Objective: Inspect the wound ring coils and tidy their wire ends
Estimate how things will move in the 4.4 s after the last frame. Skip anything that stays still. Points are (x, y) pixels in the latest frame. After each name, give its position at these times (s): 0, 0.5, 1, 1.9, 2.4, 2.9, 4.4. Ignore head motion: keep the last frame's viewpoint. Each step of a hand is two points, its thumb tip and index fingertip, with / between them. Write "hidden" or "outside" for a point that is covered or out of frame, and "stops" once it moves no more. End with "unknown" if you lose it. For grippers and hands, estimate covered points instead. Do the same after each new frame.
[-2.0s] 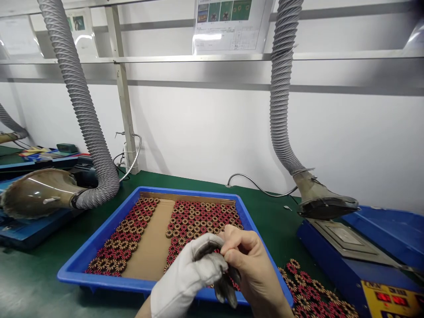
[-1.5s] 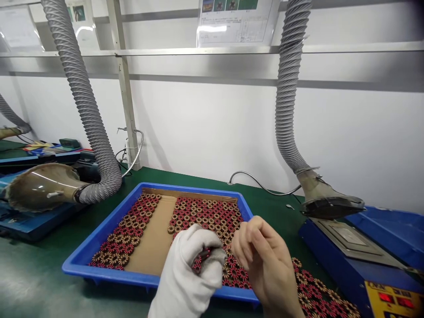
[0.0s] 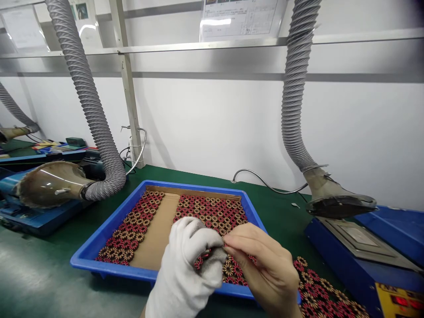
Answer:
red wound ring coil: (209, 253) (206, 251) (206, 251) (207, 251) (207, 253) hidden (207, 240)
right hand: (229, 245)/(222, 250) (230, 243)/(225, 245) (240, 235)/(242, 263) (229, 245)/(225, 245) (235, 246)/(230, 253) (234, 237)/(244, 270) (248, 233)/(245, 239)

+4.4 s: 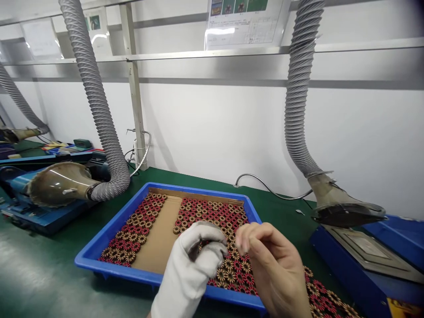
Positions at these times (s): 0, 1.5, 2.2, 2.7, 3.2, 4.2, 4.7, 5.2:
red wound ring coil: (209, 244) (208, 245) (222, 234) (212, 253) (208, 251) (208, 246) (212, 245) (212, 241)
left hand: (216, 246)/(226, 249) (189, 222)/(193, 222) (204, 244)/(202, 217) (193, 223)/(196, 231) (182, 219)/(184, 225) (194, 237)/(207, 240) (209, 244)/(210, 239) (200, 241)/(195, 207)
right hand: (250, 238)/(247, 243) (211, 249)/(206, 232) (229, 230)/(221, 222) (218, 249)/(222, 245) (211, 256)/(223, 247) (207, 253)/(217, 228) (214, 245)/(216, 235) (218, 241)/(221, 236)

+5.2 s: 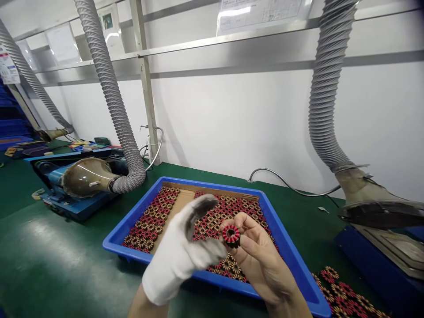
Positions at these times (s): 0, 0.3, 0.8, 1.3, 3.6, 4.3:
red wound ring coil: (231, 235) (218, 227) (184, 224) (184, 228) hidden hidden
copper wound ring coil: hidden hidden hidden hidden (257, 301) (248, 233)
left hand: (219, 234)/(213, 200) (221, 236)/(223, 215) (186, 226)/(183, 225) (184, 235)/(181, 232) outside/(260, 288) (247, 237)/(245, 212)
right hand: (238, 236)/(240, 230) (249, 241)/(235, 225) (289, 218)/(276, 232) (286, 223)/(279, 241) (273, 236)/(276, 262) (254, 232)/(249, 227)

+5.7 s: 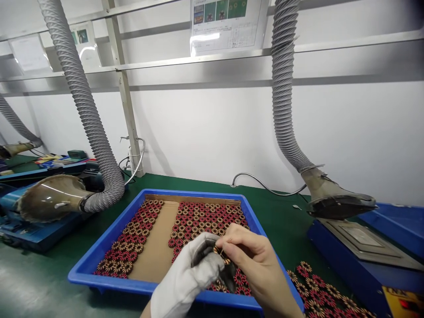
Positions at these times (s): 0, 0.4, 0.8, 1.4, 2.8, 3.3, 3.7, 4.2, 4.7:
copper wound ring coil: (222, 254) (221, 260) (219, 255) (220, 254) (221, 257) (220, 252) (214, 255) (222, 267) (221, 263)
left hand: (226, 251)/(226, 254) (220, 268)/(227, 254) (225, 267)/(223, 249) (218, 244)/(222, 245) (215, 245)/(222, 247) (215, 243)/(221, 243) (230, 269)/(223, 251) (242, 284)/(229, 266) (241, 284)/(227, 263)
right hand: (223, 244)/(216, 253) (250, 231)/(247, 250) (222, 248)/(221, 264) (228, 246)/(231, 265) (226, 243)/(228, 263) (243, 236)/(236, 247) (230, 250)/(231, 271) (224, 257)/(211, 261) (228, 257)/(222, 266)

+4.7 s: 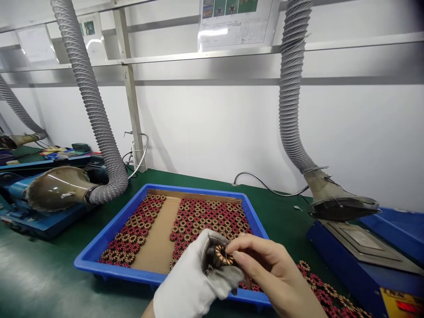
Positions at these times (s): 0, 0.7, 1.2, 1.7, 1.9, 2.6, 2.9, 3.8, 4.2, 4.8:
copper wound ring coil: (225, 255) (223, 245) (223, 246) (224, 249) (223, 248) (211, 239) (221, 253) (226, 249) (225, 251) (217, 242)
left hand: (244, 276)/(230, 256) (222, 242)/(225, 242) (224, 250)/(227, 243) (225, 248)/(224, 246) (226, 244)/(225, 243) (220, 244)/(220, 238) (253, 280)/(222, 249) (228, 242)/(227, 241) (226, 242)/(227, 244) (223, 244)/(226, 233)
right hand: (232, 250)/(225, 258) (229, 239)/(230, 256) (230, 242)/(229, 260) (230, 238)/(231, 257) (225, 239)/(230, 258) (226, 241)/(233, 264) (230, 247)/(226, 258) (231, 244)/(231, 262) (230, 238)/(231, 257) (231, 244)/(232, 261)

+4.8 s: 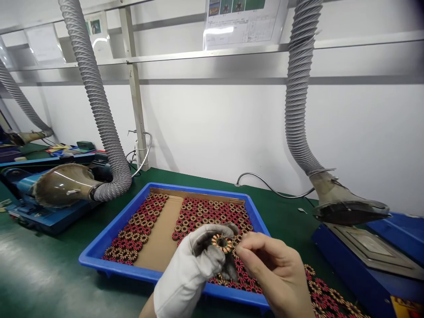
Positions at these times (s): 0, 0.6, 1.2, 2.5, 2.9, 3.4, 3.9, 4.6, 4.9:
copper wound ring coil: (223, 243) (238, 267) (234, 265) (214, 260) (212, 250) (209, 250) (206, 250) (206, 257) (206, 258)
left hand: (229, 246)/(231, 234) (258, 288)/(240, 265) (249, 272)/(240, 270) (213, 257)/(225, 256) (212, 258)/(223, 255) (210, 257)/(221, 263) (212, 247)/(221, 249) (206, 258)/(222, 262) (210, 252)/(221, 263)
right hand: (236, 245)/(237, 262) (254, 237)/(247, 255) (243, 268)/(228, 260) (234, 254)/(230, 251) (233, 245)/(239, 273) (234, 251)/(230, 264) (231, 254)/(223, 249) (234, 253)/(226, 252) (233, 253)/(227, 262)

